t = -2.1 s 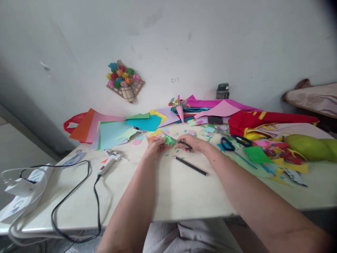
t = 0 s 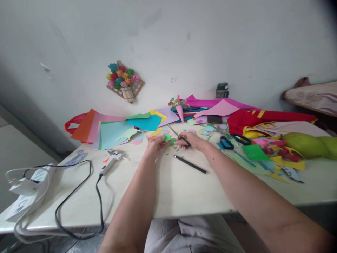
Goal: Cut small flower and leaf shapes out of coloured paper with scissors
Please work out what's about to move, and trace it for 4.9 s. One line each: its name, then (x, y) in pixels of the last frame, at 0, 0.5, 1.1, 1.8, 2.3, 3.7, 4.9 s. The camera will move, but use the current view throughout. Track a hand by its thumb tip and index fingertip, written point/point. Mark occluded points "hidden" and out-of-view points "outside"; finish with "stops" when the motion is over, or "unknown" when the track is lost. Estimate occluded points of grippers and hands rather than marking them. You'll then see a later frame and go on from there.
small black-handled scissors: (180, 137) (180, 131) (180, 132) (177, 139) (177, 139) (178, 139) (182, 130)
left hand: (166, 137)/(165, 138) (171, 139)/(170, 141) (173, 139)/(170, 141) (167, 135)/(162, 139) (168, 135)/(163, 139) (168, 136)/(163, 140) (173, 140)/(170, 142)
right hand: (174, 144)/(178, 142) (174, 138)/(178, 133) (175, 138)/(177, 133) (173, 144)/(178, 146) (173, 145)/(178, 145) (174, 144)/(179, 145) (176, 136)/(179, 130)

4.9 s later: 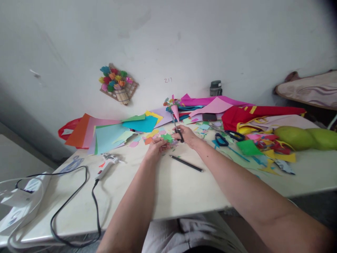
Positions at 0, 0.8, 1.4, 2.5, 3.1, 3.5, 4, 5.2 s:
left hand: (168, 140)/(166, 143) (164, 134)/(166, 141) (169, 139)/(166, 135) (169, 140)/(166, 142) stops

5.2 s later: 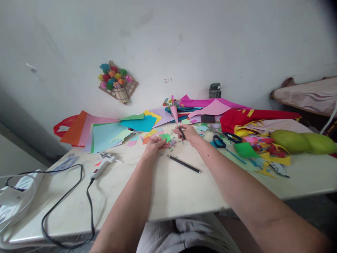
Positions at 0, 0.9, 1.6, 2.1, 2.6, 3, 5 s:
small black-handled scissors: (180, 129) (192, 122) (185, 127) (181, 130) (172, 136) (174, 132) (170, 137)
left hand: (167, 140)/(163, 143) (157, 135)/(155, 137) (152, 143)/(150, 142) (164, 146)/(162, 143) (160, 143)/(158, 142) (160, 145)/(158, 143) unknown
right hand: (171, 131)/(176, 129) (187, 126)/(188, 122) unknown

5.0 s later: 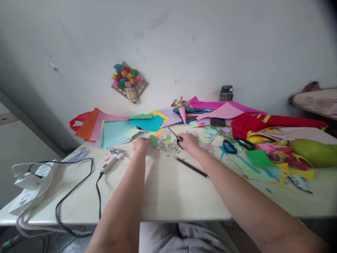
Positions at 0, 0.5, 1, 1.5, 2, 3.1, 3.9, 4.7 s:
small black-handled scissors: (177, 138) (179, 139) (180, 138) (178, 139) (182, 133) stops
green paper cutout: hidden (155, 143) hidden hidden hidden hidden hidden (144, 144)
yellow paper cutout: (158, 133) (158, 133) (163, 135) (168, 138) hidden (162, 137) (157, 133) hidden
right hand: (176, 143)/(177, 139) (178, 144)/(181, 137) (180, 142)/(181, 139) (178, 143)/(180, 142) (181, 137)/(183, 136) (182, 137)/(185, 136) (181, 136)/(184, 136) (179, 136)/(182, 137)

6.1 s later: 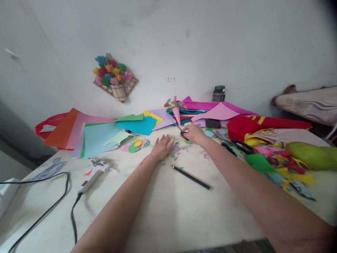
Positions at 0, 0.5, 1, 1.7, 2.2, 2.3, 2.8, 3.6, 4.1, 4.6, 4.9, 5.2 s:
small black-handled scissors: (182, 131) (184, 129) (169, 134) stops
green paper cutout: hidden (190, 140) (190, 140) (190, 140) (190, 140) (190, 140) (190, 140) hidden hidden hidden hidden (170, 129)
lavender paper cutout: (175, 149) (175, 149) (175, 149) (175, 146) (188, 130) (188, 131) (187, 139) (185, 136) (177, 132) (170, 134) (166, 131) (162, 132)
left hand: (172, 143)/(172, 138) (169, 128)/(173, 130) (159, 131)/(162, 135) (165, 135)/(164, 138) (172, 135)/(170, 138) (175, 136)/(173, 139) (175, 137)/(174, 140) (177, 134)/(176, 136) (175, 131)/(174, 130) (169, 130)/(166, 133) (166, 129)/(162, 133) (163, 130)/(159, 133)
right hand: (181, 134)/(183, 131) (183, 132)/(185, 130) (171, 134)/(171, 131) (177, 150)/(176, 147) (187, 132)/(187, 131) (188, 134)/(189, 134) (190, 144)/(189, 138) (188, 139)/(185, 134) (178, 136)/(178, 133) (171, 137)/(169, 130) (169, 137)/(171, 131) (170, 130)/(174, 128)

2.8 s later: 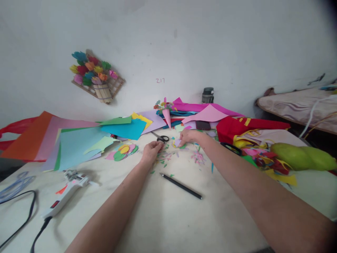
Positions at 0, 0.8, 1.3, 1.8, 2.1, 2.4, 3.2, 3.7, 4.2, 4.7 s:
green paper cutout: (182, 145) hidden hidden hidden hidden (158, 134) (154, 137) (151, 138) (154, 139) (146, 140)
lavender paper cutout: (177, 143) (176, 139) (167, 136) (160, 138) (155, 136) (151, 138) (154, 140) hidden hidden hidden
left hand: (165, 143)/(163, 145) (166, 139)/(166, 140) (164, 136)/(164, 135) (158, 136)/(155, 138) (154, 134)/(151, 138) (151, 135)/(148, 138) (152, 138)/(149, 140) (146, 132)/(147, 139) (152, 135)/(151, 134) (147, 135)/(144, 135)
right hand: (180, 148)/(180, 141) (179, 143)/(176, 138) (167, 141)/(167, 137) (161, 142)/(158, 135) (158, 143)/(160, 136) (160, 135)/(163, 132) unknown

